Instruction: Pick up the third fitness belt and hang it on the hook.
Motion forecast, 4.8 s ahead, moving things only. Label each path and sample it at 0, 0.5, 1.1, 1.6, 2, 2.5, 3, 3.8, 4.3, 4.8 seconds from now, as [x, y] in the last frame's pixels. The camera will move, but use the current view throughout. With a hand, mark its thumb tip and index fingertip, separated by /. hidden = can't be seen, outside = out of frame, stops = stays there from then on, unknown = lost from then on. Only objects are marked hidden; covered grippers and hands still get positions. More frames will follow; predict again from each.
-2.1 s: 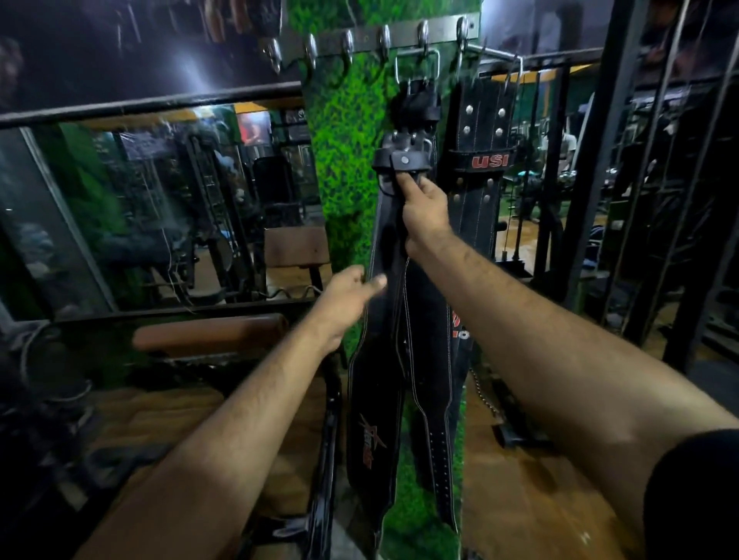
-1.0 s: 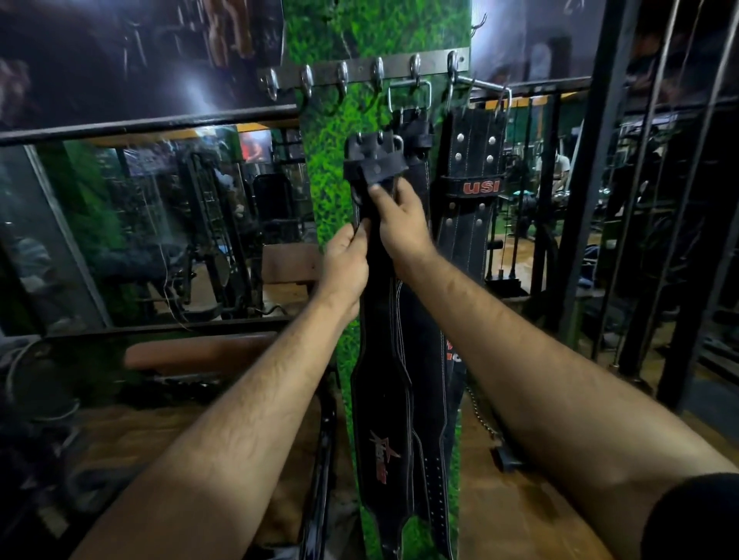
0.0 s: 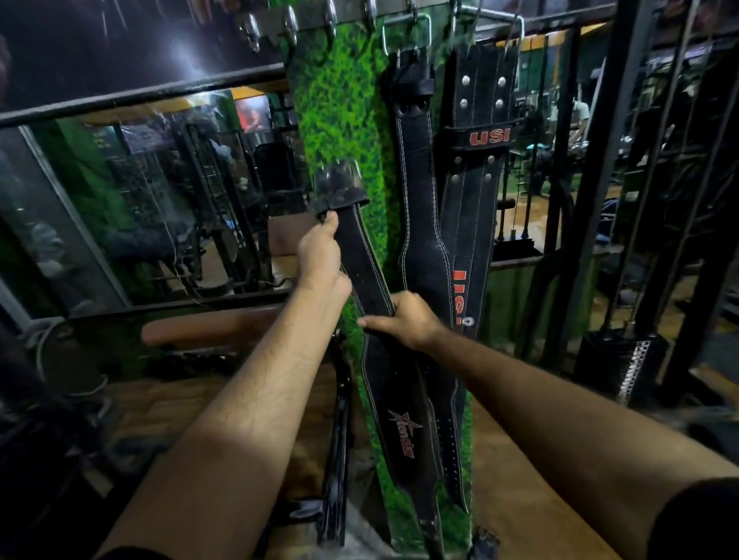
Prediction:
black leather belt with red star logo: [391, 381] [402, 377] [395, 418] [401, 435] [404, 403] [379, 325] [382, 308] [420, 300] [400, 312] [404, 318]
left hand: [337, 215]/[347, 222] [345, 224]/[356, 227] [385, 270]/[390, 273] [353, 215]/[367, 226] [348, 191]/[361, 200] [333, 58]/[345, 91] [346, 32]/[356, 56] [384, 139]/[381, 158] [378, 202]/[388, 201] [389, 275]/[391, 267]
right hand: [358, 325]/[371, 327] [387, 300]/[399, 320] [390, 234]/[392, 249] [373, 250]/[378, 244] [365, 200]/[380, 210] [353, 71]/[364, 96] [363, 38]/[383, 53] [383, 150]/[397, 167] [384, 194]/[389, 183] [397, 272]/[398, 271]

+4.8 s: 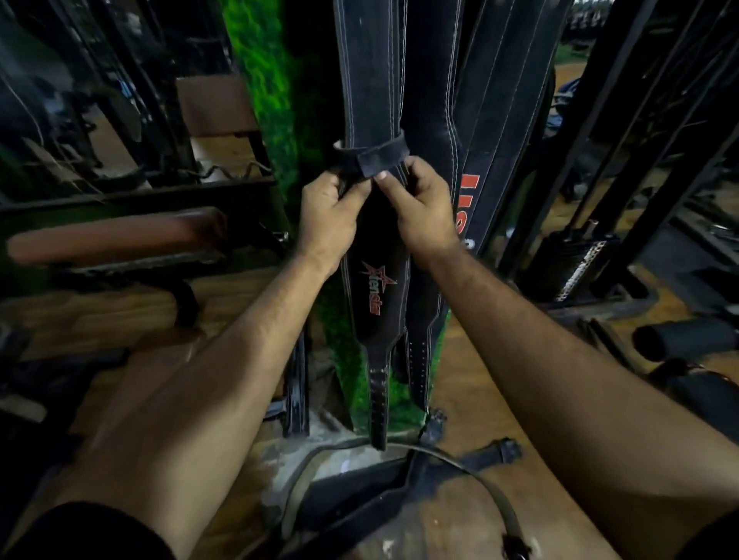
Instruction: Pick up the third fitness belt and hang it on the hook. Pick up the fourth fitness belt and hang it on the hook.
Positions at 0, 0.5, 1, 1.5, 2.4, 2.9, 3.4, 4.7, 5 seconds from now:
black leather belt with red star logo: [379, 237] [378, 244] [391, 334] [396, 241] stops
black Iron Blast leather belt: [375, 445] [375, 445] [375, 445] [375, 445] [413, 443] [420, 452] [424, 436] [412, 473] [412, 516]
left hand: [369, 183]/[372, 170] [377, 294]/[378, 283] [381, 376]/[369, 398] [404, 461]/[403, 472] [440, 454]/[442, 454] [439, 461]/[440, 462] [435, 438]/[433, 426] [372, 320]/[377, 335] [347, 313]/[353, 322]
right hand: [381, 179]/[382, 176] [384, 290]/[382, 286] [384, 369]/[393, 385] [425, 455]/[427, 460] [451, 460]/[448, 468] [451, 471]/[452, 469] [445, 463]/[444, 458] [414, 331]/[417, 370] [375, 296]/[360, 291]

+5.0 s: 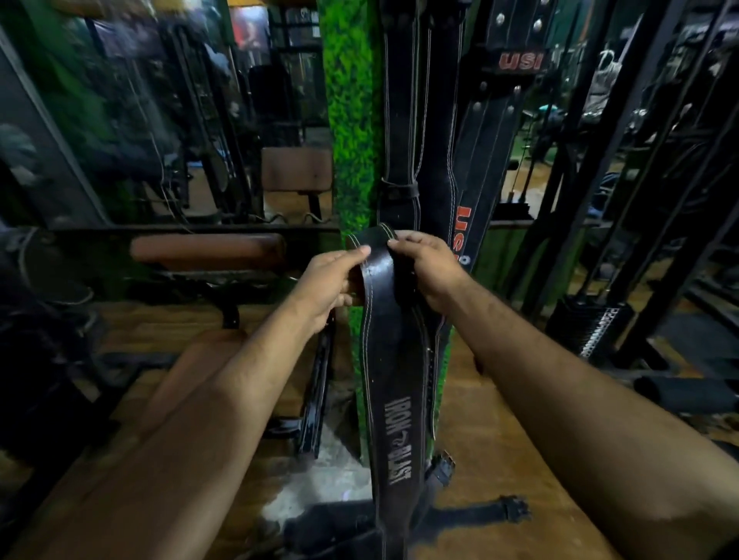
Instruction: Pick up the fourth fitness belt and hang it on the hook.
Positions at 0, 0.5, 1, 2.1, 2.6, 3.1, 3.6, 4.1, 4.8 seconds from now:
black Iron Blast leather belt: [395, 387] [352, 349] [360, 359] [391, 323] [377, 276] [410, 319] [385, 327] [353, 322] [374, 316]
left hand: [372, 250]/[374, 259] [363, 223]/[364, 237] [370, 207]/[374, 224] [400, 244]/[392, 258] [391, 110]/[383, 135] [386, 207]/[385, 222] [361, 120]/[376, 129] [325, 120]/[335, 134] [325, 77]/[333, 89]
right hand: [388, 247]/[380, 244] [374, 200]/[374, 213] [377, 194]/[372, 190] [433, 64]/[429, 73] [411, 33]/[403, 42] [381, 93]/[374, 98] [360, 174]/[356, 172] [322, 213]/[321, 201] [357, 266]/[366, 259]

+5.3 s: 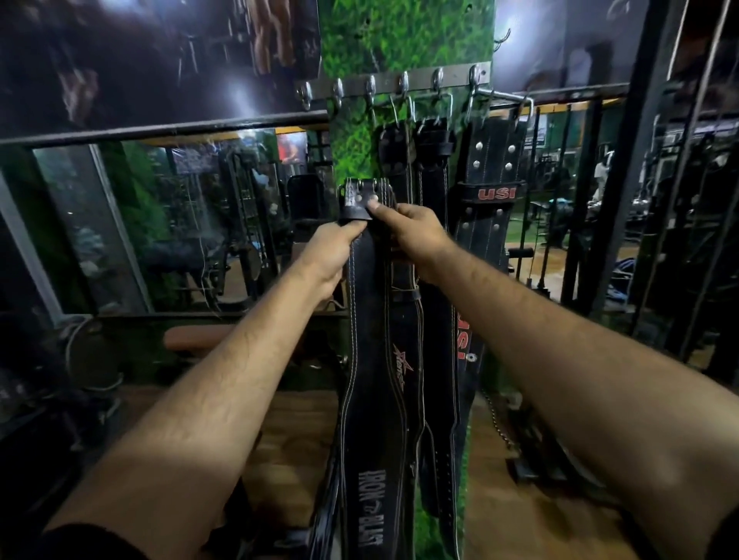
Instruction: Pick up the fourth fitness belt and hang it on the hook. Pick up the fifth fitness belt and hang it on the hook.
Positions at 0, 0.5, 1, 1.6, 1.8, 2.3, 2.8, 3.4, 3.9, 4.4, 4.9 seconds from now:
black Iron Blast leather belt: [373, 439] [381, 422] [404, 364] [368, 324] [362, 325] [363, 328] [371, 332] [374, 363] [376, 415] [390, 352] [390, 352]
left hand: [366, 225]/[380, 225] [359, 221]/[364, 221] [342, 134]/[357, 150] [354, 113]/[360, 139] [350, 115]/[363, 135] [369, 223]/[368, 229] [373, 319]/[373, 313] [378, 427]/[379, 427] [387, 466]/[377, 490] outside outside
right hand: [369, 205]/[374, 220] [375, 211]/[379, 210] [362, 128]/[370, 143] [375, 120]/[382, 134] [383, 127]/[394, 140] [364, 235]/[384, 253] [381, 333]/[381, 333] [378, 439]/[386, 441] [381, 476]/[393, 504] outside outside

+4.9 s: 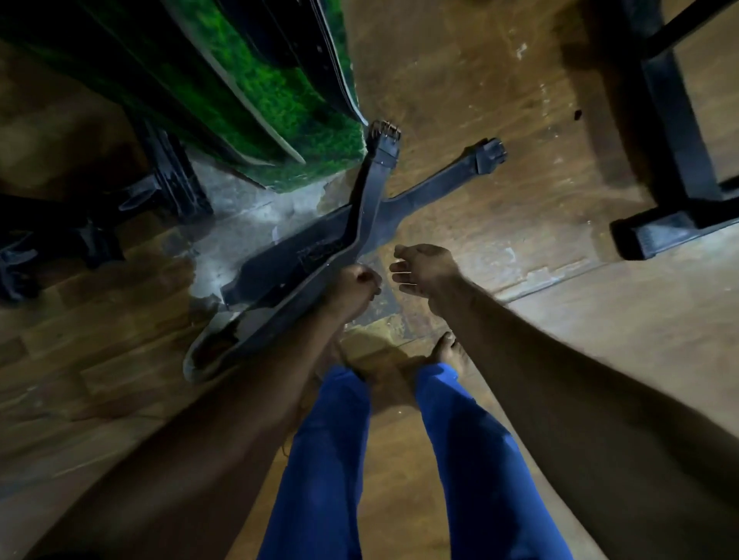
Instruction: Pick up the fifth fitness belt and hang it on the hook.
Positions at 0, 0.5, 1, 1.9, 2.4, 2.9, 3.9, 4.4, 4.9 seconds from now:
plain black leather belt: [323, 245] [323, 245] [379, 234] [451, 149] hidden hidden hidden hidden hidden
left hand: [378, 278]/[383, 287] [395, 227]/[397, 222] [417, 202]/[406, 194] outside unknown
right hand: [397, 249]/[398, 257] [409, 229]/[404, 230] [419, 206]/[407, 212] [558, 11]/[545, 49] unknown

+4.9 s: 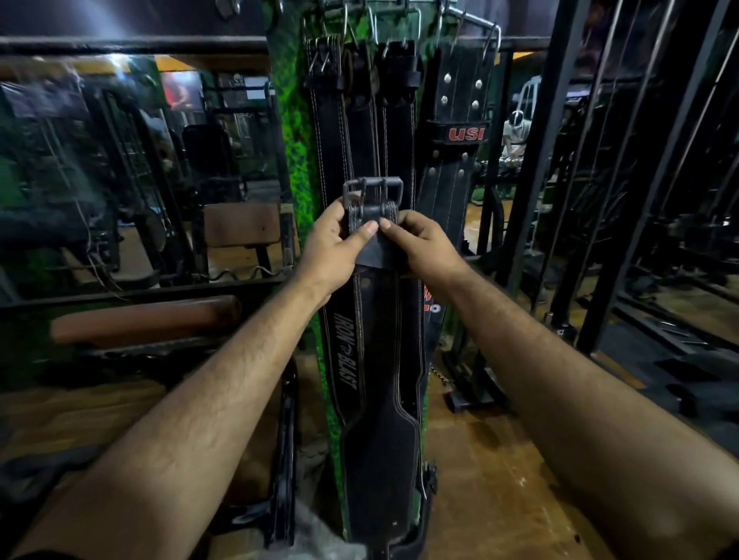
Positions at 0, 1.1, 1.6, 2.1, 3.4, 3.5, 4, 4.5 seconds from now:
plain black leather belt: [381, 456] [394, 438] [382, 422] [368, 402] [377, 402] [378, 390] [374, 375] [374, 398]
left hand: [371, 226]/[372, 203] [363, 176]/[361, 179] [383, 305]/[384, 306] [380, 285]/[375, 291] [364, 187]/[359, 189] [358, 166]/[347, 181] [306, 113]/[308, 139] [324, 162]/[319, 184]
right hand: [380, 222]/[382, 231] [380, 142]/[392, 170] [409, 147]/[417, 175] [411, 120]/[418, 147] [383, 146]/[388, 161] [368, 199]/[379, 198] [336, 274]/[342, 273] [356, 360]/[369, 351]

